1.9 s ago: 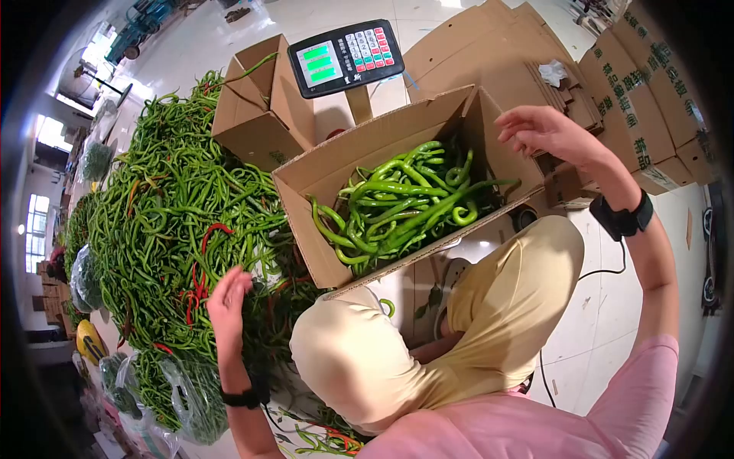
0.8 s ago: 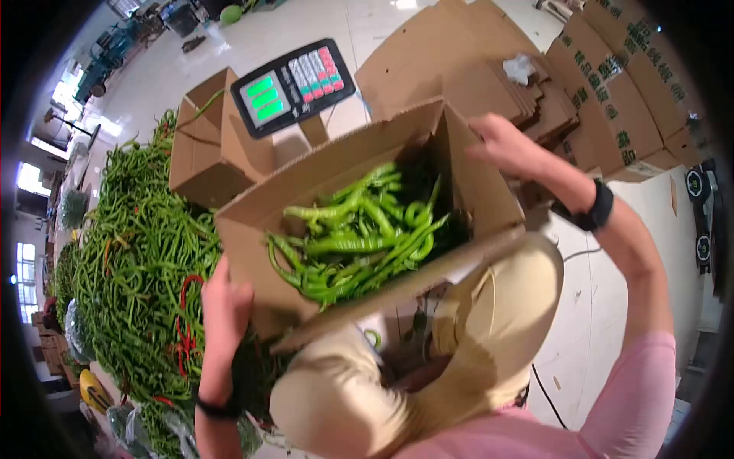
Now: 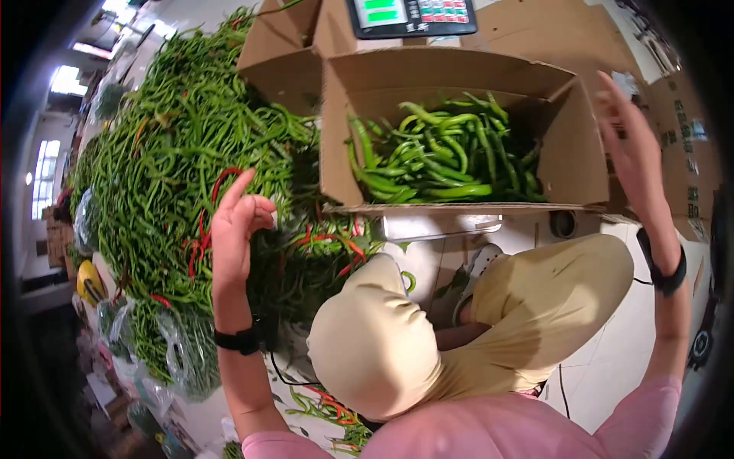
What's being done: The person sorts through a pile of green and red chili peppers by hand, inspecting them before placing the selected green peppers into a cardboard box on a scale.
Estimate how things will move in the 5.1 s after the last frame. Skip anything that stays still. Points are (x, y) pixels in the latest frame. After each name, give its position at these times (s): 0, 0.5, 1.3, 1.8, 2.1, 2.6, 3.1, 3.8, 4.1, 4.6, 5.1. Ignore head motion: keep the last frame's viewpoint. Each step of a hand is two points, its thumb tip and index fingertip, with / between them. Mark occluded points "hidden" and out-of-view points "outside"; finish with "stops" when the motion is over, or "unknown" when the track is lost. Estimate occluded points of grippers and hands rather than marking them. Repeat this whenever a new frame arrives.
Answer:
green chili pepper: hidden hidden hidden (295, 256) (310, 261) (368, 139) hidden hidden hidden hidden hidden
bent green chili pepper: hidden hidden hidden hidden hidden hidden (281, 236) (311, 241) (310, 234) (302, 240) (305, 224)
curved orange-red chili pepper: hidden (293, 237) (293, 237) (293, 237) (293, 237) (293, 237) (271, 227) (268, 235) stops
left hand: (255, 197)/(257, 175) (322, 261)/(322, 251) (302, 214)/(299, 207) (281, 263)/(281, 252) (298, 287)/(299, 277) (315, 265)/(307, 255) (267, 249)/(264, 243) (272, 268)/(278, 256) (285, 266)/(288, 257) (324, 253)/(319, 250) (294, 264)/(296, 256)
right hand: (605, 117)/(606, 86) (411, 292)/(393, 283) (369, 268)/(357, 258) (323, 249)/(321, 246) (335, 258)/(328, 253) (431, 223)/(428, 170) (359, 261)/(338, 255) (317, 250)/(310, 251) (315, 239)/(306, 241) (307, 247)/(299, 241) (315, 241)/(308, 235)

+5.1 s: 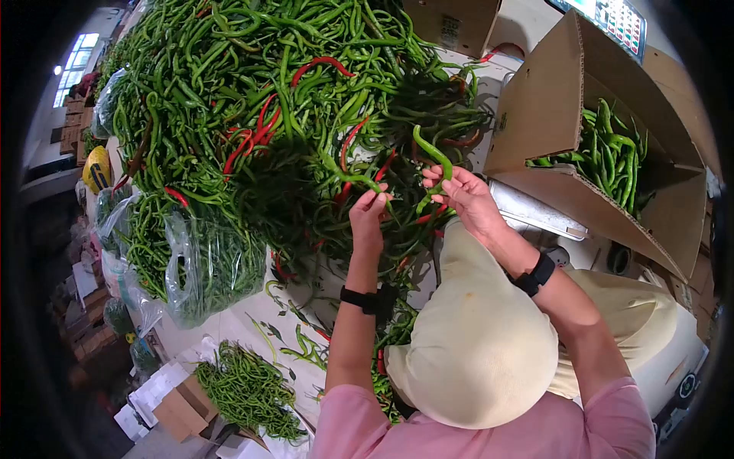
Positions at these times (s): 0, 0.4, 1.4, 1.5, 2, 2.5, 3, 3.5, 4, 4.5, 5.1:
bent green chili pepper: (437, 155) (420, 165) hidden hidden hidden hidden hidden hidden hidden hidden hidden
thin curved green chili pepper: (353, 178) (383, 193) hidden hidden hidden hidden hidden hidden hidden hidden hidden
pair of green chili peppers: hidden hidden hidden hidden hidden hidden (376, 201) (418, 208) (434, 186) (425, 157) (387, 159)
left hand: (382, 195)/(384, 187) (413, 207)/(418, 197) (404, 230)/(402, 220) (411, 217)/(410, 208) (417, 180)/(417, 176) (418, 240)/(413, 228) (382, 214)/(390, 212) (423, 226)/(412, 215) (370, 214)/(367, 200) (405, 212)/(399, 210) (369, 210)/(374, 199)
right hand: (445, 181)/(434, 169) (433, 190)/(419, 178) (684, 201)/(688, 158) unknown

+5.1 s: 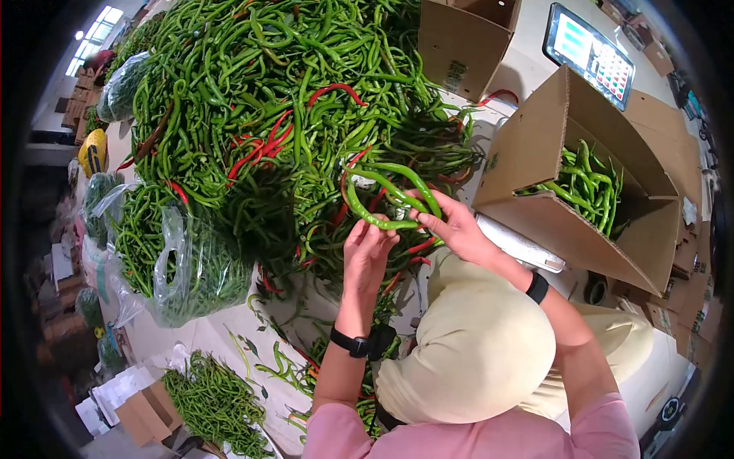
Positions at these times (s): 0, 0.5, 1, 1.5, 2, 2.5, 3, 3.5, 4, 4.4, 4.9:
long red chili pepper: (421, 246) (421, 246) (421, 239) (354, 204) (401, 224) (406, 220) (396, 231) outside hidden hidden hidden
slender red chili pepper: (376, 199) (376, 199) (376, 199) (376, 199) (376, 199) (376, 199) (376, 199) (376, 199) (376, 199) (389, 189) (390, 187)
left hand: (374, 225)/(378, 216) (385, 257)/(385, 247) (411, 246)/(412, 238) (357, 247)/(367, 238) (375, 256)/(387, 247) (370, 264)/(385, 260) (364, 279)/(372, 272) (355, 40)/(370, 43) (381, 167)/(378, 164) (387, 193)/(385, 188) (376, 185)/(382, 180)
right hand: (419, 219)/(408, 194) (695, 253)/(707, 193) (610, 265)/(618, 221) (484, 243)/(472, 231) (448, 212)/(432, 209) (448, 203)/(436, 200) (450, 215)/(437, 216) (487, 246)/(471, 235) (477, 257)/(465, 248) (479, 247)/(468, 238) (454, 229)/(443, 219)

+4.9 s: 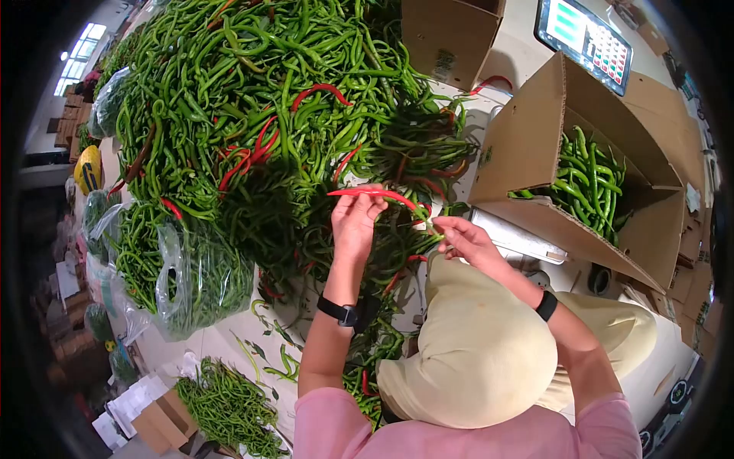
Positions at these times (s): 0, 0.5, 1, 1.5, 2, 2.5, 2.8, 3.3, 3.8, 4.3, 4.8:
slender red chili pepper: (378, 193) (395, 201) (334, 187) (334, 180) (373, 131) outside hidden hidden hidden hidden hidden
curved orange-red chili pepper: (341, 168) (341, 168) (341, 168) (338, 175) (387, 109) hidden hidden hidden hidden hidden hidden
long thick green chili pepper: hidden hidden hidden hidden hidden hidden hidden hidden hidden (412, 163) (403, 220)
left hand: (364, 192)/(369, 186) (401, 208)/(406, 203) (339, 186)/(338, 186) (339, 184)/(341, 178) (381, 143)/(389, 125) outside (390, 191)/(390, 180) (409, 221)/(405, 221) (458, 156)/(455, 143) (392, 184)/(392, 172) (369, 244)/(367, 217)
right hand: (447, 232)/(436, 221) (433, 230)/(422, 226) (440, 239)/(429, 231) (442, 237)/(431, 228) (440, 241)/(428, 232) (487, 253)/(477, 244) (472, 261)/(463, 250) (463, 245)/(453, 255) (466, 252)/(457, 250) (455, 223)/(445, 220) (430, 202)/(413, 200)

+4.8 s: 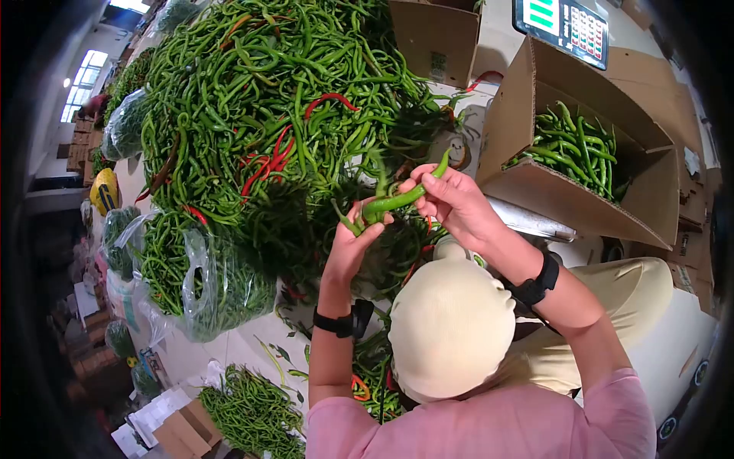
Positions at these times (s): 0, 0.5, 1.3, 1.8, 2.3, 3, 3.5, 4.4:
long thick green chili pepper: (409, 196) (404, 260) (418, 235) (453, 218) hidden hidden hidden hidden
light green chili pepper: hidden hidden hidden hidden (321, 255) (377, 192) (407, 134) (386, 194)
long green chili pepper: hidden hidden (343, 310) (345, 291) (338, 271) (385, 200) (373, 227) (370, 216)
left hand: (382, 224)/(379, 201) (342, 254)/(344, 219) (319, 276)/(338, 276) (306, 263)/(322, 265) (262, 267)/(260, 240) (297, 187)/(304, 148) (285, 217)/(298, 175) (285, 215)/(298, 183)
right hand: (429, 174)/(414, 175) (406, 249)/(393, 244) (481, 221)/(459, 221) (558, 276)/(549, 279) (667, 204)/(664, 170) (435, 208)/(417, 212) (463, 150)/(436, 159) (410, 211)/(401, 212)

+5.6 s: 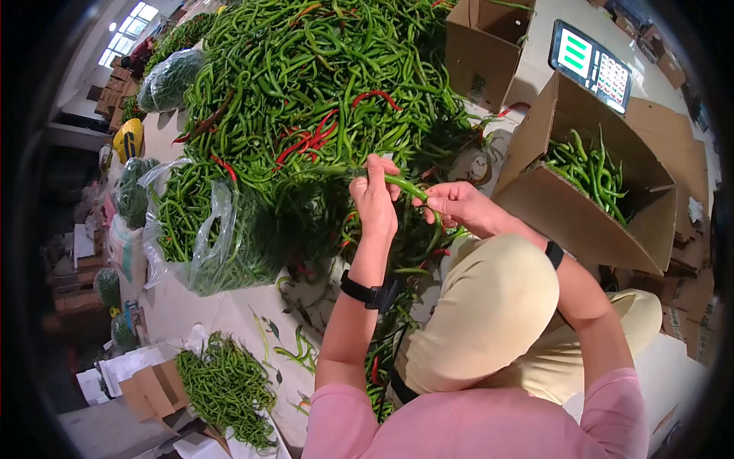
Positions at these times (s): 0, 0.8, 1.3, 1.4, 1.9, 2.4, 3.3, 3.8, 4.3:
long green chili pepper: (401, 184) (415, 154) (480, 92) (536, 97) (601, 164) stops
curled dark green chili pepper: hidden hidden hidden hidden hidden hidden (457, 186) (433, 231) (432, 232)
curved light green chili pepper: hidden hidden hidden hidden hidden hidden hidden (445, 195) (415, 186)
left hand: (369, 155)/(392, 175) (305, 190)/(324, 185) (420, 243)/(418, 232) (425, 260)/(422, 248) (402, 280)/(405, 273) (422, 226)/(417, 223) (338, 273)/(330, 261) (434, 205)/(429, 203) (413, 208)/(415, 209)
right hand: (430, 201)/(417, 206) (461, 187)/(447, 188) (497, 154)/(481, 154) (543, 152)/(529, 148) (661, 207)/(659, 186) (510, 232)/(503, 230) (460, 193)/(471, 183) (449, 237)/(448, 230) (461, 245)/(457, 235)

